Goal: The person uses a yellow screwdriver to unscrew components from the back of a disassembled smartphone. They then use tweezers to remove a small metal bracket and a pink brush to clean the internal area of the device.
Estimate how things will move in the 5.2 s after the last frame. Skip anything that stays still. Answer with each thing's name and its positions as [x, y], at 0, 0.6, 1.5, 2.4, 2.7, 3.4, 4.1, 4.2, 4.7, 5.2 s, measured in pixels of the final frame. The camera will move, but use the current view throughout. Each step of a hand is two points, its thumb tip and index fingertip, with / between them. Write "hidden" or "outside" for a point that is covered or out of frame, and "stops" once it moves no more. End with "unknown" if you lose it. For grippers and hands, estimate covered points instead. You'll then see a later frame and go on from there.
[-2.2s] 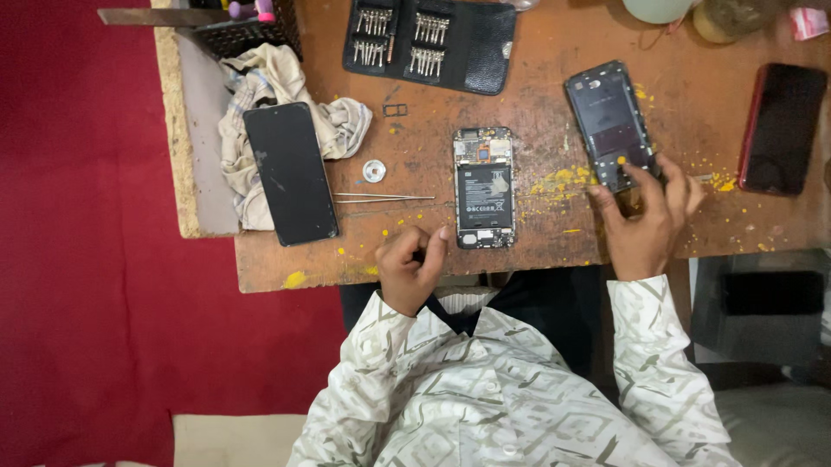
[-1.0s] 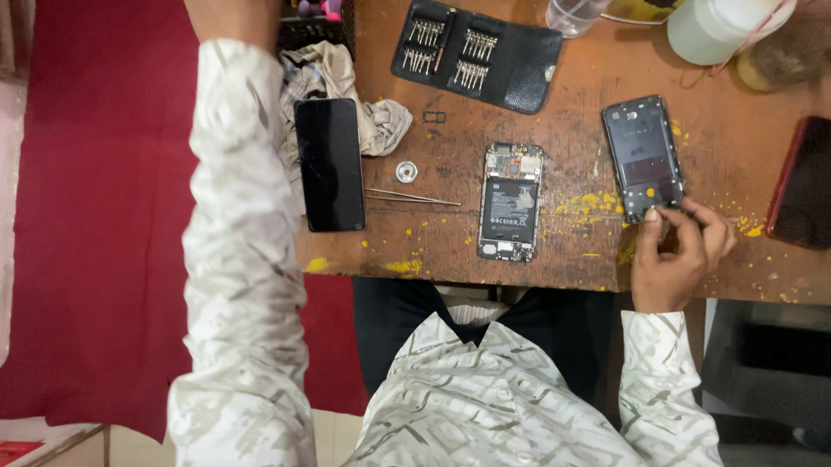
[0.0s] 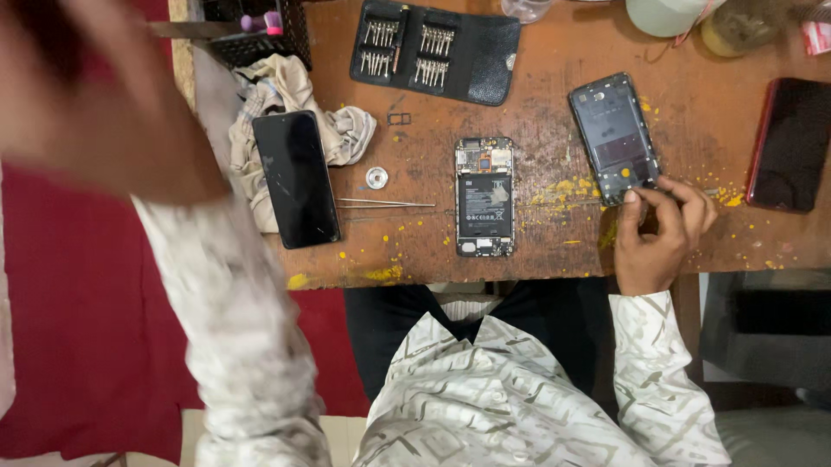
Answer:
yellow screwdriver: hidden [388, 207] [365, 184] [368, 172] [368, 172] [373, 173] [362, 200] [358, 200] [359, 225] [352, 216]
dark phone back cover: [614, 139] [608, 134] [587, 148] stops
right hand: [630, 202]/[634, 202] [621, 196]/[629, 193] [618, 197]/[621, 195] [615, 196]/[618, 196] [614, 195]/[618, 195] [605, 207]/[606, 204] [603, 223]/[604, 220] [604, 226]/[605, 222] [565, 236]/[578, 227] [490, 240]/[495, 203]

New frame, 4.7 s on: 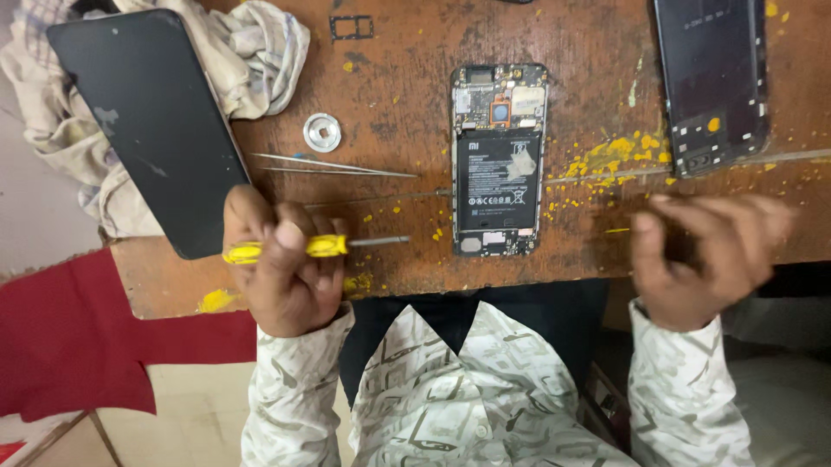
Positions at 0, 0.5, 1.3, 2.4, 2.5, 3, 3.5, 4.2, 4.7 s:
yellow screwdriver: [312, 246] [298, 230] [306, 227] stops
left hand: [281, 228]/[270, 231] [245, 222]/[287, 204] [312, 236]/[312, 209] stops
right hand: [636, 218]/[659, 202] [523, 230]/[541, 174] [501, 263]/[522, 195] [502, 268]/[519, 205] stops

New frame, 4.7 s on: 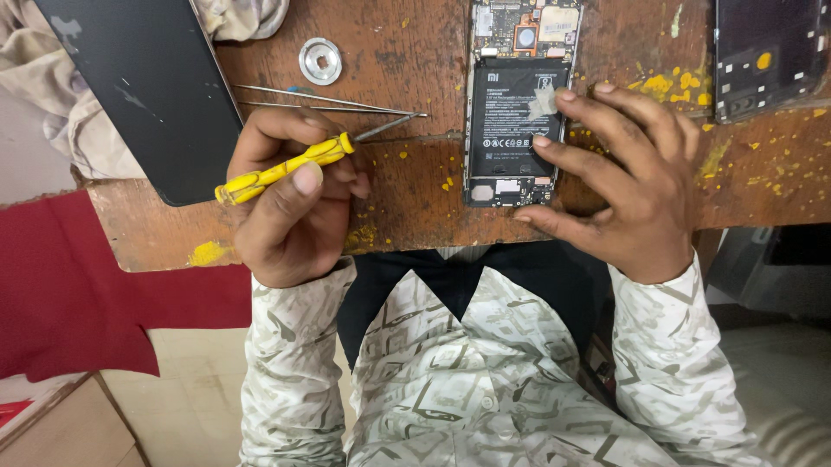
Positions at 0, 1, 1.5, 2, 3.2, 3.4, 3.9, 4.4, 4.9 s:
yellow screwdriver: [309, 158] [309, 145] [308, 153] [391, 215] [423, 229] [426, 228] [448, 222] [471, 215] [496, 207]
left hand: [309, 176]/[316, 147] [306, 166]/[318, 139] [309, 166]/[317, 138] [428, 217]/[409, 179] [450, 220]/[379, 202] [451, 218]/[403, 194] [508, 228]/[545, 164] [544, 247]/[572, 194] [504, 204]/[491, 178]
right hand: [515, 216]/[542, 151] [518, 211]/[545, 142] [538, 204]/[545, 145] [536, 204]/[546, 144] [536, 202]/[545, 146] [535, 201]/[544, 143] [539, 201]/[547, 140] [516, 197]/[558, 140] [509, 190]/[557, 164]

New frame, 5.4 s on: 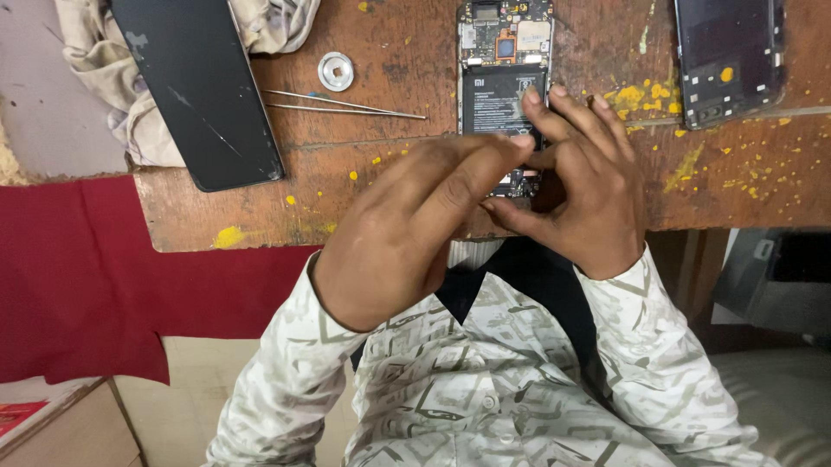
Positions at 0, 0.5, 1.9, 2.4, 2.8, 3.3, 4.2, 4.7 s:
left hand: [485, 213]/[508, 148] [477, 186]/[483, 133] [481, 200]/[492, 155] [477, 197]/[485, 147] [470, 184]/[496, 141] [472, 192]/[497, 150] [464, 186]/[460, 135] [450, 190]/[457, 139]

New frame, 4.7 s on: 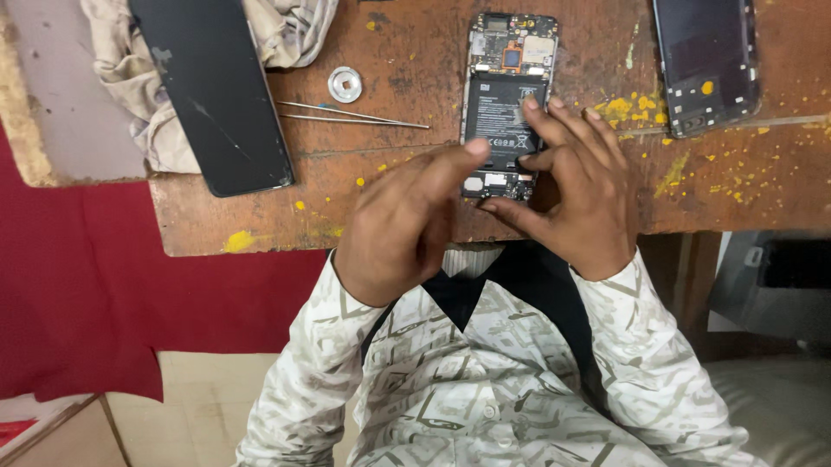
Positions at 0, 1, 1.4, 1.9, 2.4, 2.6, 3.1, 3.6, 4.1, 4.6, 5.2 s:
yellow screwdriver: [457, 173] [445, 178] [430, 169] [456, 199] [462, 188] [470, 178] [449, 174] [458, 157] [437, 160] [418, 61] [400, 161]
left hand: [452, 191]/[458, 142] [466, 187]/[439, 133] [465, 181]/[407, 132] [449, 202]/[450, 176] [457, 200]/[449, 187] [460, 195]/[446, 188] [449, 192]/[440, 184] [453, 180]/[438, 183] [447, 181]/[436, 178] [407, 81]/[395, 73] [413, 181]/[413, 167]
right hand: [487, 205]/[531, 170] [506, 199]/[527, 176] stops

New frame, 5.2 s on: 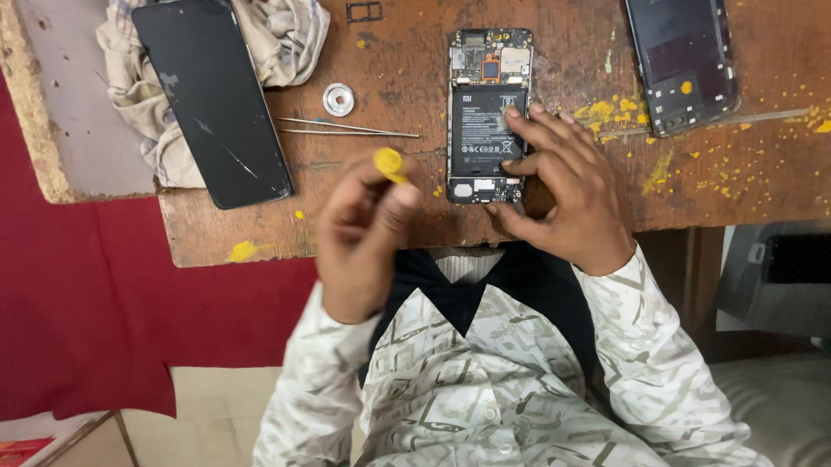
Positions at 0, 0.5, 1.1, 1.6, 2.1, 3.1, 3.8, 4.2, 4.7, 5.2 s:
yellow screwdriver: [391, 166] [469, 198] [474, 202] hidden hidden hidden [489, 182] [480, 185] [468, 189] hidden
left hand: [403, 185]/[403, 172] [470, 205]/[453, 174] [479, 208]/[466, 180] [496, 212]/[509, 182] [503, 223]/[541, 170] [489, 231]/[547, 177] [502, 215]/[516, 162] [496, 227]/[524, 186] [497, 219]/[522, 169] [479, 232]/[473, 213]
right hand: [496, 202]/[521, 177] [498, 203]/[521, 175] [499, 204]/[519, 176] [499, 207]/[519, 174] [500, 205]/[516, 158] [498, 207]/[517, 157] [497, 202]/[515, 154] [497, 199]/[521, 171] stops

